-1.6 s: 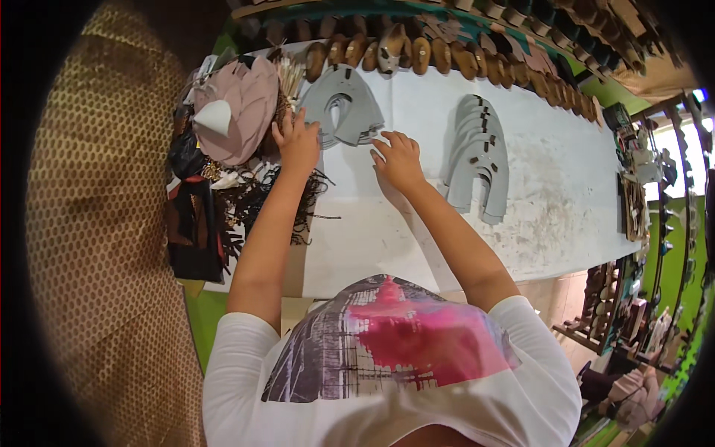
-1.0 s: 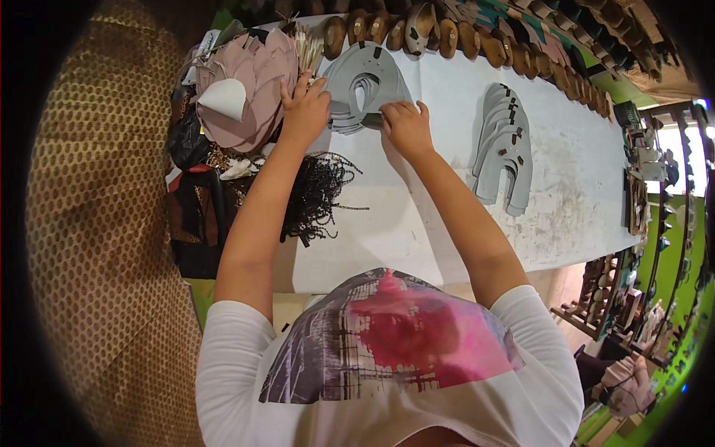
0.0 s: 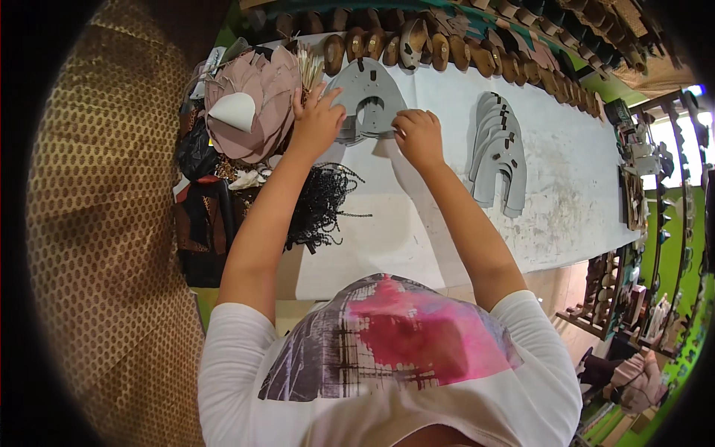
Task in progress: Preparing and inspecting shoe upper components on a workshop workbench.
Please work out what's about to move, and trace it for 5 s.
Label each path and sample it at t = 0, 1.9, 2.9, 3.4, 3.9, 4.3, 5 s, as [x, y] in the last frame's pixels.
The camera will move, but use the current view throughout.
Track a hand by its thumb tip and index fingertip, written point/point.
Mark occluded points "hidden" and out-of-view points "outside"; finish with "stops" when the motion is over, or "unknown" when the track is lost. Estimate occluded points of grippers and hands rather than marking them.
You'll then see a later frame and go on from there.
grey U-shaped shoe upper: [368, 86] [396, 180] stops
small dark brown strip: hidden hidden [295, 181] [381, 203] [402, 183] stops
left hand: [340, 119]/[340, 116] [321, 212]/[312, 196] [307, 211]/[296, 193] [377, 207]/[375, 200] [387, 179]/[382, 158] [386, 182]/[377, 158] [390, 181]/[385, 167]
right hand: [400, 132]/[396, 125] [327, 200]/[324, 191] [297, 187]/[297, 178] [384, 212]/[385, 204] [407, 184]/[409, 183] [407, 183]/[408, 183] [405, 198]/[405, 186]

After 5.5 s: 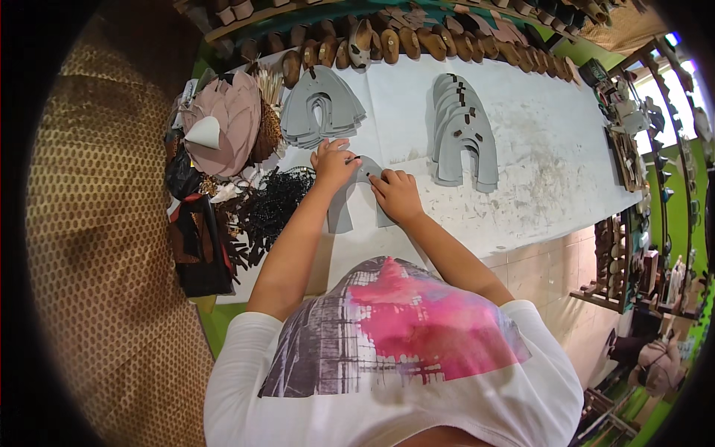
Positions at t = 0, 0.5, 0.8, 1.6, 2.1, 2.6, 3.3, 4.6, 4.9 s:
left hand: [359, 164]/[352, 161] [351, 161]/[348, 156] [353, 185]/[353, 174] [358, 183]/[348, 159] [358, 188]/[339, 163] [356, 173]/[345, 166] [364, 177]/[352, 170] [367, 176]/[365, 172] [363, 175]/[361, 175]
right hand: [375, 188]/[372, 179] [373, 189]/[371, 178] [375, 188]/[368, 173] [366, 181]/[363, 159] [375, 195]/[374, 174] [373, 195]/[371, 175] [372, 195]/[371, 177] [379, 203]/[381, 189] [377, 201]/[378, 186]

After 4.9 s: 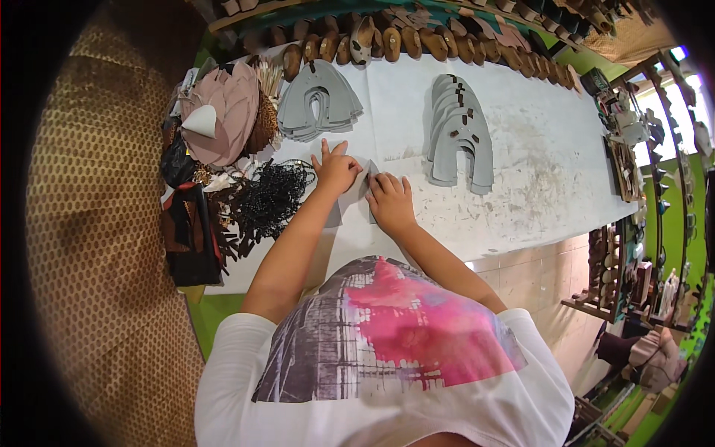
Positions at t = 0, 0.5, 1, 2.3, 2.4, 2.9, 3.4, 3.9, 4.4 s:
left hand: [359, 171]/[356, 171] [358, 173]/[355, 174] [352, 166]/[350, 169] [351, 165]/[343, 156] [349, 164]/[342, 155] [360, 188]/[360, 172] [361, 193]/[359, 171] [367, 211]/[343, 181] [323, 216]/[322, 204]
right hand: [371, 198]/[373, 183] [371, 199]/[374, 181] [371, 197]/[372, 178] [372, 196]/[372, 175] [371, 197]/[371, 175] [371, 195]/[371, 173] [369, 194]/[369, 171] [370, 209]/[380, 180] [339, 210]/[338, 193]

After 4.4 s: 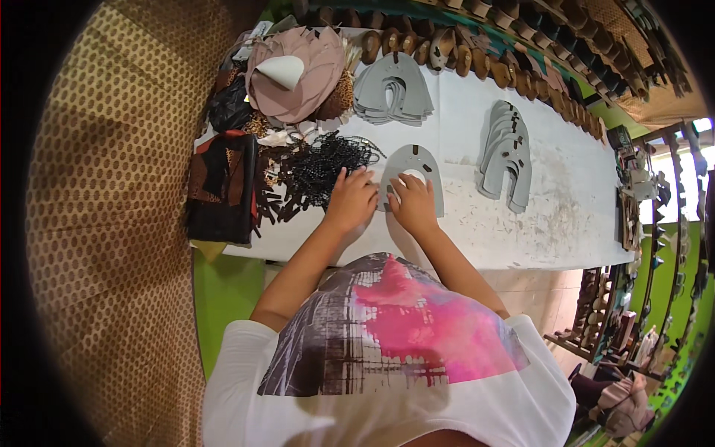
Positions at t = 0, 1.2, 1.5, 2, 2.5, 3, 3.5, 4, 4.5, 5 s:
small dark brown strip: hidden [310, 162] [345, 172] [399, 181] [407, 184] [401, 165] [400, 164] [397, 166] [394, 168] [391, 170]
left hand: [375, 198]/[376, 186] [300, 168]/[297, 163] [340, 178]/[338, 172] [392, 186]/[389, 181] [402, 189]/[397, 185] [396, 168]/[391, 166] [395, 167]/[392, 165] [398, 174]/[399, 170] [395, 186]/[398, 170] [395, 189]/[398, 169]
right hand: [392, 197]/[394, 180] [321, 172]/[323, 169] [348, 172]/[348, 173] [400, 183]/[400, 181] [410, 186]/[410, 185] [425, 169]/[430, 158] [411, 165]/[415, 156] [404, 164]/[410, 164] [404, 147]/[409, 161] [404, 162]/[404, 161]

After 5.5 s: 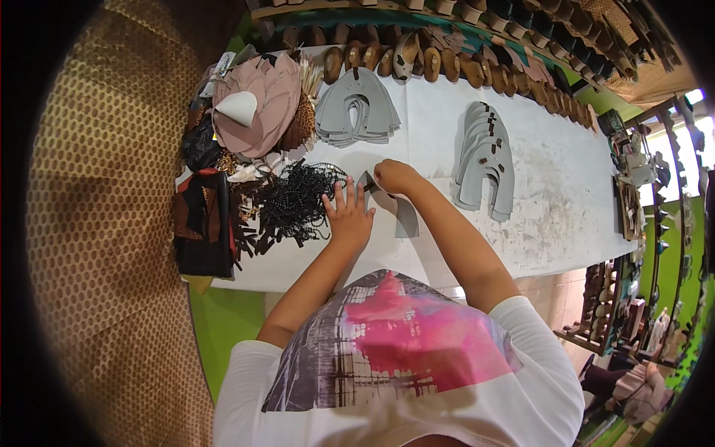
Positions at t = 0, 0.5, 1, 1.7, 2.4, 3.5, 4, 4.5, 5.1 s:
grey U-shaped shoe upper: [375, 187] [378, 184] [377, 178] [382, 181] [381, 181] [493, 153] stops
small dark brown strip: [396, 188] [396, 188] [396, 188] [396, 188] [396, 187] [504, 161] hidden hidden [504, 160]
small dark brown strip: [366, 187] [372, 188] [372, 184] [369, 186] [369, 185] [484, 154] stops
left hand: [371, 210]/[358, 184] [372, 209]/[363, 183] [371, 211]/[367, 186] [370, 212]/[364, 188] [365, 193]/[355, 178] [468, 166]/[463, 150] [473, 171]/[477, 147] [415, 158]/[407, 135] [319, 130]/[323, 128]
right hand: [377, 177]/[379, 178] [375, 172]/[382, 173] [373, 181]/[387, 178] [399, 199]/[399, 184] [399, 201]/[407, 184] [508, 179]/[518, 168] [486, 167]/[498, 154] [458, 161]/[471, 141] [384, 133]/[380, 129]

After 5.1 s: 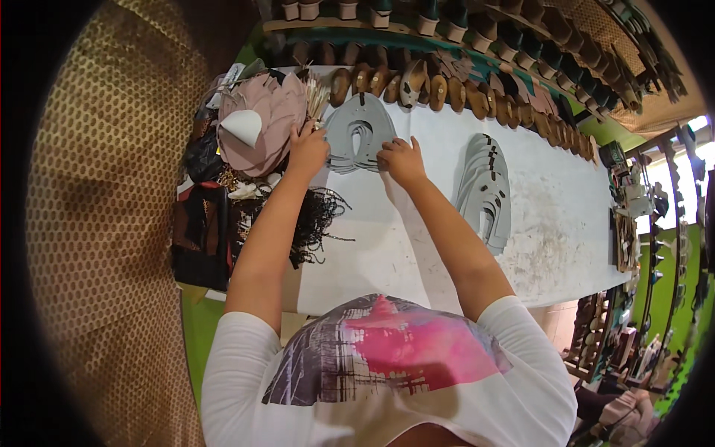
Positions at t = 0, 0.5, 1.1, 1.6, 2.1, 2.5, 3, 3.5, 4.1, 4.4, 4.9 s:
grey U-shaped shoe upper: [362, 114] [366, 156] [363, 185] [372, 216] stops
small dark brown strip: hidden hidden hidden hidden hidden hidden hidden hidden [260, 231] [280, 214] [330, 231]
left hand: [322, 153]/[326, 151] [337, 190]/[336, 187] [341, 239]/[341, 235] [357, 264]/[354, 248] [374, 237]/[366, 209] [368, 239]/[358, 212] [347, 244]/[350, 228] [329, 265]/[331, 253] [313, 286]/[316, 276] [303, 274]/[306, 264] [326, 238]/[326, 227]
right hand: [386, 161]/[382, 156] [401, 194]/[403, 191] [399, 205]/[408, 194] [411, 236]/[420, 227] [376, 232]/[383, 211] [377, 233]/[389, 211] [380, 233]/[391, 211] [330, 233]/[326, 221] [270, 247]/[269, 246] [281, 217]/[284, 213] [336, 238]/[338, 230]

